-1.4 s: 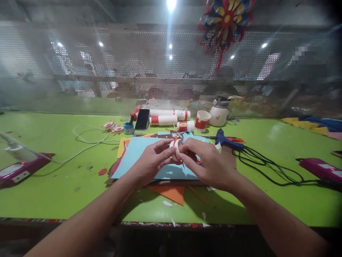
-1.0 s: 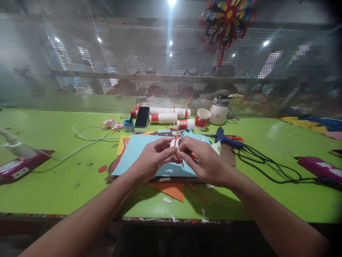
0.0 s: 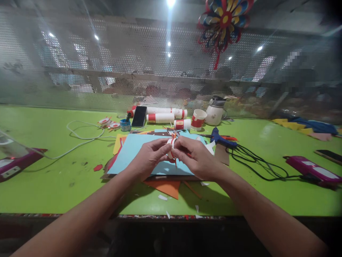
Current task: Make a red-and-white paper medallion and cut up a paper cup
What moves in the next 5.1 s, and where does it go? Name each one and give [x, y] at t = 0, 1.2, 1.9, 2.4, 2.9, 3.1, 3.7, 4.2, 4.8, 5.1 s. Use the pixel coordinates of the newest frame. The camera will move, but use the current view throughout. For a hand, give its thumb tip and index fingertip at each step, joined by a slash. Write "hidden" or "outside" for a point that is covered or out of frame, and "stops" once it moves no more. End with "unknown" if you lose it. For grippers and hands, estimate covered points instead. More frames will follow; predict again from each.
left hand: [173, 145]/[180, 142] [168, 141]/[174, 144] [164, 140]/[173, 138] [164, 140]/[174, 136] [164, 140]/[174, 138] [163, 138]/[172, 137] [165, 141]/[174, 138] [166, 142]/[176, 139] [166, 142]/[177, 144] [166, 141]/[177, 144]
right hand: [174, 151]/[177, 158] [173, 149]/[168, 143] [173, 141]/[176, 147] [173, 144]/[172, 146] [174, 144]/[174, 146] [175, 142]/[175, 146] [175, 141]/[176, 146] [174, 142]/[175, 146] stops

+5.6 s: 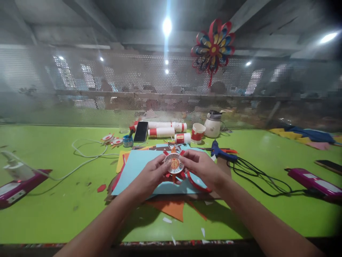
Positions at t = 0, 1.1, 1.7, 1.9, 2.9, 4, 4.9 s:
red-and-white paper cup medallion: [174, 163] [187, 174] [188, 176] [186, 176] [185, 170] [180, 178] [177, 169]
left hand: [174, 162]/[182, 161] [184, 180]/[194, 168] [183, 182]/[192, 170] [182, 181]/[190, 169] [180, 180]/[188, 167] [183, 190]/[192, 168] [179, 184]/[182, 158]
right hand: [180, 159]/[179, 163] [193, 165]/[193, 166] [198, 153]/[194, 150] [201, 147]/[198, 149] [194, 171]/[190, 169] [192, 173]/[185, 168] [180, 173]/[182, 182]

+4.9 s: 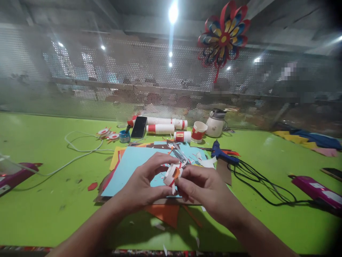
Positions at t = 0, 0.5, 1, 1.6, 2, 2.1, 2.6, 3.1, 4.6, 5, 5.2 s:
red-and-white paper cup medallion: [173, 176] [175, 177] [175, 179] [175, 183] [170, 172] [169, 175] [176, 191] [176, 191] [170, 173] [170, 171] [169, 169]
left hand: [174, 193]/[179, 163] [176, 196]/[183, 162] [175, 201]/[181, 165] [172, 199]/[181, 169] [171, 186]/[177, 162] [168, 180]/[176, 160] [170, 180]/[179, 183] [173, 178]/[179, 186] [170, 167]/[179, 169] [167, 166]/[178, 173] [165, 162]/[176, 173]
right hand: [176, 181]/[178, 191] [178, 181]/[184, 192] [177, 183]/[183, 195] [176, 186]/[180, 196] [182, 175]/[182, 185] [190, 165]/[188, 174] [184, 171]/[184, 175] [184, 164]/[183, 171] [174, 168]/[175, 173] [174, 164]/[175, 172] [174, 163]/[174, 168]

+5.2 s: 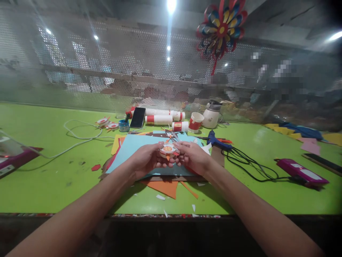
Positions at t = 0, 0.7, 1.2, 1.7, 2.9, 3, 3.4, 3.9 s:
red-and-white paper cup medallion: [168, 150] [168, 149] [169, 149] [168, 148] [164, 145] [164, 144] stops
left hand: [165, 144]/[175, 153] [167, 147]/[175, 152] [167, 151]/[172, 152] [166, 145]/[173, 151] [163, 142]/[168, 146] [163, 142]/[167, 146] [164, 142]/[168, 144] [166, 146]/[169, 145]
right hand: [173, 144]/[173, 149] [173, 148]/[172, 142] [173, 148]/[173, 141] [173, 147]/[173, 141] [168, 154]/[161, 145] [168, 155]/[161, 146] [169, 157]/[162, 145] [175, 148]/[176, 153]

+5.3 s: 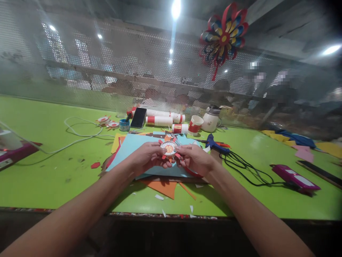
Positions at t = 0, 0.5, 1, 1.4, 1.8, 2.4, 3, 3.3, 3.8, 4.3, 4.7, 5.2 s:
red-and-white paper cup medallion: [169, 150] [169, 148] [168, 148] [169, 147] [169, 145] [170, 147] [165, 141] [165, 141] [167, 142] stops
left hand: [170, 153]/[171, 153] [170, 152]/[171, 152] [167, 148]/[171, 152] [167, 144]/[173, 150] [166, 142]/[173, 149] [168, 145]/[173, 150] [166, 139]/[168, 141] [165, 140]/[166, 142] [167, 141]/[167, 143] stops
right hand: [175, 149]/[175, 155] [176, 149]/[174, 153] [175, 147]/[172, 153] [174, 146]/[171, 152] [175, 145]/[172, 153] [175, 146]/[176, 150] [172, 149]/[170, 146] [163, 157]/[165, 158] [164, 156]/[167, 160] stops

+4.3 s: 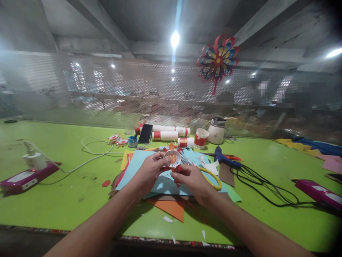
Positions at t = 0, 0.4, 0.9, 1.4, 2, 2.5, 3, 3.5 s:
red-and-white paper cup medallion: [172, 159] [173, 159] [173, 160] [174, 161] [177, 167] [175, 164] [172, 166] [176, 163]
left hand: [173, 158]/[173, 159] [174, 159]/[173, 160] [173, 159]/[173, 161] [176, 162]/[175, 162] [179, 168]/[178, 166] [176, 164]/[175, 164] [171, 157]/[174, 161] [172, 157]/[177, 161]
right hand: [171, 173]/[175, 178] [172, 172]/[176, 176] [172, 172]/[175, 177] [185, 157]/[183, 163] [184, 159]/[184, 165] [179, 161]/[178, 163] [176, 165]/[176, 166] [181, 161]/[179, 162]

